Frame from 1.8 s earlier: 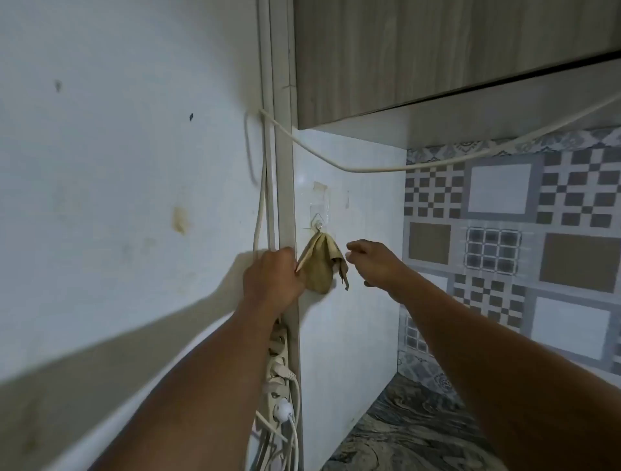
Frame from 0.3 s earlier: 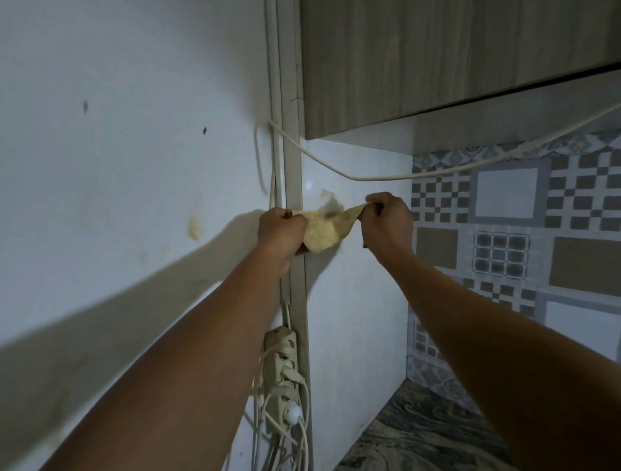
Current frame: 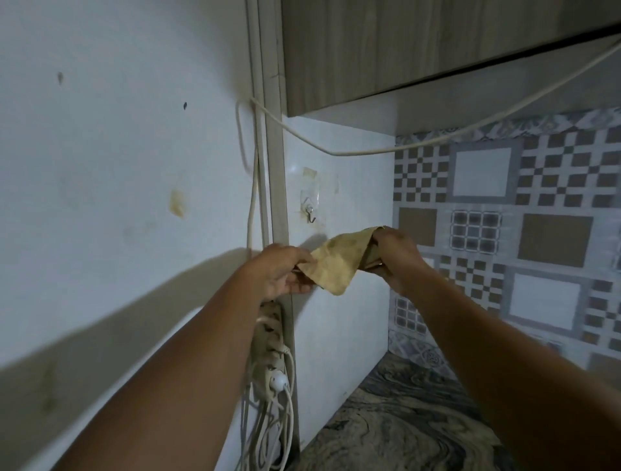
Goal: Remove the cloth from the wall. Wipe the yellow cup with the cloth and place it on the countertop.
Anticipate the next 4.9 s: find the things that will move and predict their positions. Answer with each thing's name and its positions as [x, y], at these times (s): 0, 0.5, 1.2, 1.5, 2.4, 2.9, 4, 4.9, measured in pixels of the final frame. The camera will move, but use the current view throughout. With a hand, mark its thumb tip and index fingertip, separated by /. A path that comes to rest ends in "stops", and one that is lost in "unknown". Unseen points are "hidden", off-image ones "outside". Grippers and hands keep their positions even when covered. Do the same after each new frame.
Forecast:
tan cloth: [341, 258] [415, 325] [532, 431] [475, 399] [418, 426] outside outside outside
left hand: [315, 260]/[316, 263] [403, 295]/[404, 299] [513, 378]/[505, 386] [465, 353]/[458, 353] [408, 391]/[377, 381] outside outside outside
right hand: [376, 239]/[362, 237] [439, 330]/[419, 325] [556, 390]/[531, 396] [497, 378]/[483, 399] [410, 399]/[405, 398] outside outside outside

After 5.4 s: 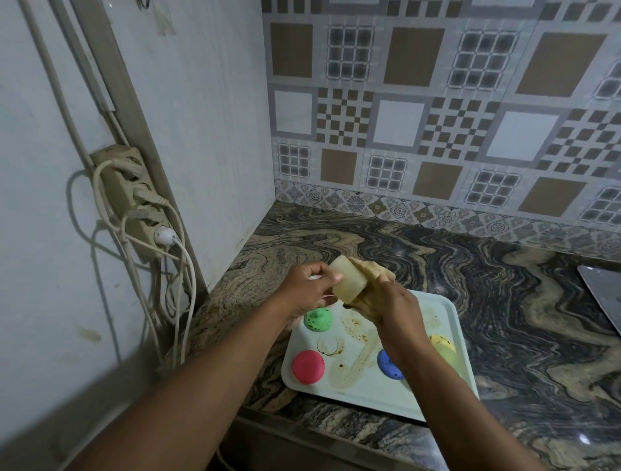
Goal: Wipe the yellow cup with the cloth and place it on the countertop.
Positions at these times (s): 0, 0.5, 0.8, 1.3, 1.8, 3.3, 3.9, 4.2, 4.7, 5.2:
tan cloth: [372, 285] [354, 285] [355, 270] [348, 266] [366, 267] [357, 304] [363, 310] [370, 306] [356, 271] [368, 300]
translucent yellow cup: [346, 279] [339, 296] [339, 292] [338, 285] [346, 281] [350, 278] [358, 283] [360, 279] [348, 295] [351, 280]
left hand: [341, 276]/[340, 282] [333, 258]/[339, 273] [341, 255]/[342, 272] [331, 250]/[343, 285] [331, 259]/[340, 264] [340, 262]/[340, 257] [349, 260]/[344, 269] [360, 269]/[351, 264] [372, 306]/[354, 245] [356, 288]/[346, 261]
right hand: [381, 279]/[363, 271] [362, 278]/[351, 273] [364, 270]/[349, 270] [362, 271]/[348, 255] [361, 263]/[364, 269] [375, 256]/[353, 272] [380, 267]/[363, 281] [391, 268]/[372, 280] [360, 273]/[340, 271] [386, 260]/[364, 267]

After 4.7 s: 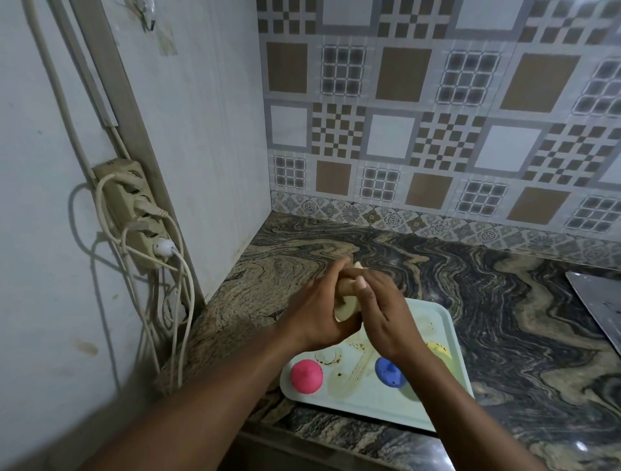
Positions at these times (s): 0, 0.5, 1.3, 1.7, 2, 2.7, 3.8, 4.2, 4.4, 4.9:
tan cloth: [353, 280] [365, 308] [328, 281] [337, 281] [349, 272] [311, 293] [309, 270] [300, 248] [317, 264] [334, 260]
translucent yellow cup: [346, 303] [349, 289] [312, 281] [307, 278] [302, 278] [293, 265] [288, 265] stops
left hand: [369, 313]/[351, 254] [354, 296]/[344, 270] [304, 260]/[325, 274] [295, 257]/[315, 273] [289, 257]/[305, 275] [278, 240]/[296, 255] [277, 241]/[289, 254] [281, 239]/[295, 253] [275, 242]/[287, 253] [278, 244]/[293, 258]
right hand: [357, 281]/[338, 279] [382, 268]/[361, 275] [339, 278]/[334, 263] [346, 271]/[341, 259] [355, 260]/[353, 251] [316, 274]/[307, 270] [318, 279]/[303, 269] [314, 270]/[298, 254] [332, 276]/[312, 268] [343, 256]/[332, 240]

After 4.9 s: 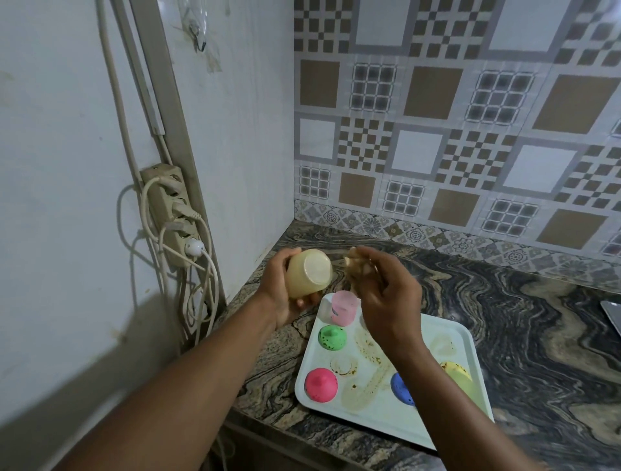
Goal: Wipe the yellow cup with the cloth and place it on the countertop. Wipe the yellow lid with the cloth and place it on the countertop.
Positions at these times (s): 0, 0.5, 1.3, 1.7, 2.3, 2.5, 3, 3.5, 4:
tan cloth: [357, 270] [324, 309] [334, 343] [431, 294] [548, 375] [534, 377] [509, 354] [458, 324] [438, 298]
translucent yellow cup: [309, 273] [296, 276] [283, 347] [279, 348] [273, 350] stops
yellow lid: [457, 372] [457, 372] [457, 372] [457, 372] [457, 372] [457, 372] [465, 354] [445, 317] [420, 291]
left hand: [302, 251]/[316, 266] [283, 254]/[295, 264] [287, 364]/[278, 330] [353, 320]/[342, 293] [469, 369]/[467, 358] [462, 371]/[454, 357] [470, 345]/[462, 341] [452, 309]/[449, 304] [416, 286]/[415, 292]
right hand: [366, 267]/[356, 250] [338, 297]/[320, 293] [335, 331]/[331, 343] [433, 294]/[430, 290] [551, 373]/[546, 369] [542, 377]/[545, 374] [514, 345]/[505, 335] [463, 307]/[454, 306] [444, 282]/[437, 275]

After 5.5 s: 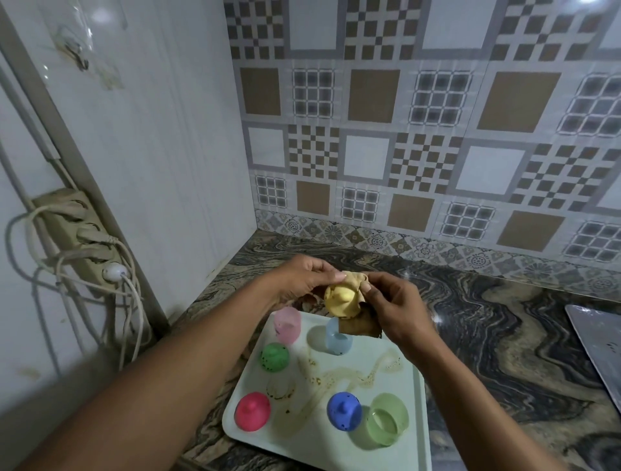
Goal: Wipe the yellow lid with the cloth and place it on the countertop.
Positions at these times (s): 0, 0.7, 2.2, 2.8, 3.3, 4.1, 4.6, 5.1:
tan cloth: [361, 313] [359, 312] [362, 302] [338, 284] [320, 289] [290, 272] [271, 271] [254, 271]
yellow lid: [342, 298] [340, 287] [338, 286] [320, 285] [306, 281] [279, 263] [267, 280] [257, 285]
left hand: [344, 277]/[342, 279] [329, 284]/[332, 280] [329, 280]/[336, 278] [318, 268]/[324, 272] [297, 266]/[303, 268] [264, 256]/[270, 257] [254, 267]/[268, 271] [244, 279]/[253, 278]
right hand: [366, 284]/[356, 280] [369, 292]/[363, 281] [371, 280]/[362, 269] [345, 283]/[333, 256] [331, 278]/[322, 256] [303, 277]/[295, 257] [281, 281]/[273, 263] [266, 286]/[253, 267]

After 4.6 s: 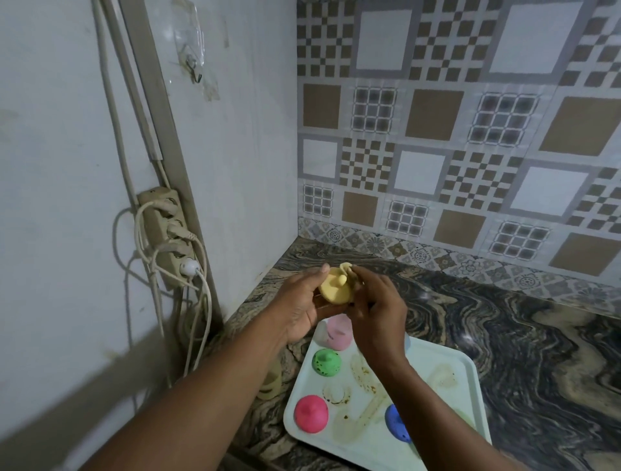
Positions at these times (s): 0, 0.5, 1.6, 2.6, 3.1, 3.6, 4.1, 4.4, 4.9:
tan cloth: [350, 275] [334, 274] [333, 308] [326, 310] [319, 306] [318, 322] [307, 354] [311, 372] [314, 395]
yellow lid: [337, 285] [327, 289] [315, 286] [307, 288] [299, 283] [306, 289] [285, 329] [264, 358] [264, 370]
left hand: [331, 270]/[341, 276] [321, 281]/[328, 281] [308, 281]/[314, 285] [300, 280]/[304, 283] [293, 281]/[295, 281] [295, 283]/[299, 286] [283, 332]/[287, 311] [268, 360]/[261, 351] [269, 366]/[264, 359]
right hand: [360, 286]/[352, 267] [346, 289]/[334, 270] [345, 286]/[336, 276] [335, 311]/[324, 305] [329, 306]/[321, 289] [327, 284]/[316, 293] [298, 315]/[293, 331] [303, 338]/[303, 355] [307, 360]/[307, 374]

